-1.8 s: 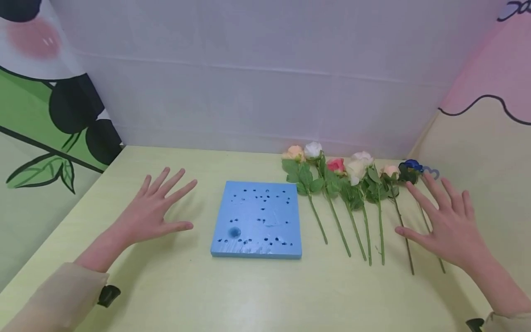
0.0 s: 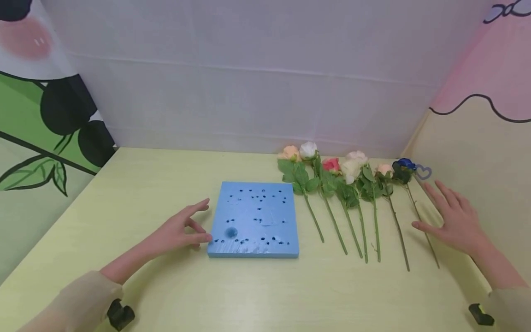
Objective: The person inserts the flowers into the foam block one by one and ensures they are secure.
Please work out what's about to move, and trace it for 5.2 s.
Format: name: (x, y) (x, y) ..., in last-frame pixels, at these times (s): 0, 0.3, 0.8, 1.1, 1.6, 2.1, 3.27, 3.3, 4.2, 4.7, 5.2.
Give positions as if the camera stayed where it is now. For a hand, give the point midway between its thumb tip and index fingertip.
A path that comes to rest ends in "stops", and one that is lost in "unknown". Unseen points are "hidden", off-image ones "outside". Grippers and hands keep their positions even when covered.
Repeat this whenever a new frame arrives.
blue rose: (409, 189) (409, 189) (409, 189) (409, 189) (409, 189) (409, 190) (412, 179) (412, 177) (356, 121) (318, 113) (280, 109)
right hand: (411, 202) (412, 202) (410, 207) (407, 210) (404, 211) (405, 210) (407, 201) (406, 199) (344, 157) (304, 150) (267, 146)

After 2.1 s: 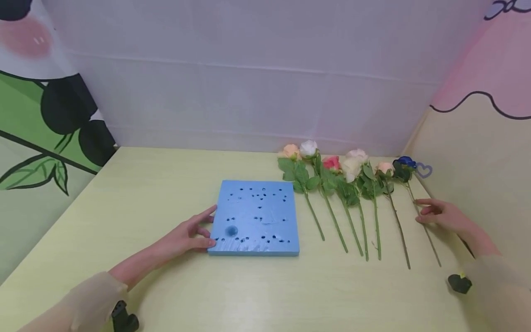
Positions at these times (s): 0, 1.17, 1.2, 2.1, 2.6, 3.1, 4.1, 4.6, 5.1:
blue rose: (410, 188) (413, 177) (412, 175) (356, 119) (318, 111) (280, 107) (237, 111) (235, 114) (231, 117)
right hand: (406, 208) (408, 199) (407, 198) (344, 155) (304, 148) (267, 144) (226, 145) (224, 146) (221, 149)

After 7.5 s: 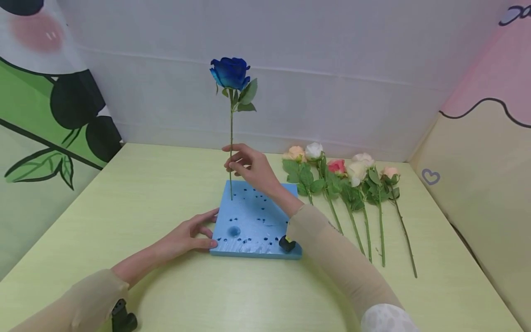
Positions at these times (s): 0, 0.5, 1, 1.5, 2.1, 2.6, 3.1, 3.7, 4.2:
blue rose: (231, 118) (233, 120) (234, 122) (234, 123) (230, 128) stops
right hand: (219, 157) (220, 162) (221, 163) (222, 166) (220, 173) stops

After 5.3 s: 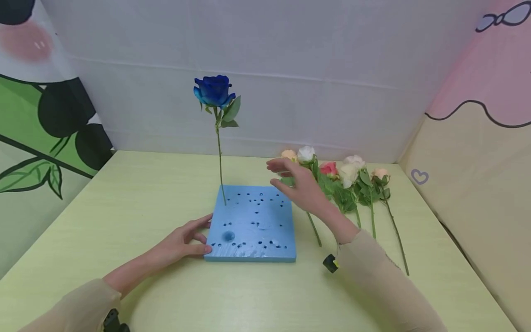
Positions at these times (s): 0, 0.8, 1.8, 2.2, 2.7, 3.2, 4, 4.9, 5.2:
right hand: (261, 173) (320, 174) (364, 186) (373, 192) (378, 199) (381, 208) (381, 217) stops

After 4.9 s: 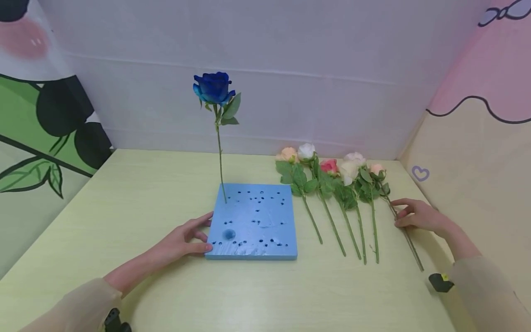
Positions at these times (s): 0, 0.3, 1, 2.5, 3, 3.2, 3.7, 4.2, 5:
peach rose with dark stem: (387, 199) (387, 199) (388, 163) (309, 128) (288, 127) (280, 128) (263, 128) (251, 128) (246, 130)
right hand: (383, 213) (384, 211) (376, 187) (293, 155) (271, 153) (264, 152) (248, 151) (237, 151) (233, 158)

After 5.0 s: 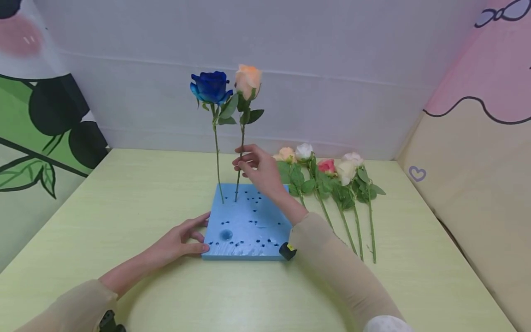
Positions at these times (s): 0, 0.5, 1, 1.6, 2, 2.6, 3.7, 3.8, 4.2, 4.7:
peach rose with dark stem: (243, 130) (242, 133) (237, 137) (238, 138) (240, 139) (238, 141) stops
right hand: (230, 157) (229, 162) (227, 167) (227, 170) (228, 173) (226, 174) (225, 173) (225, 171) (233, 168) (243, 167)

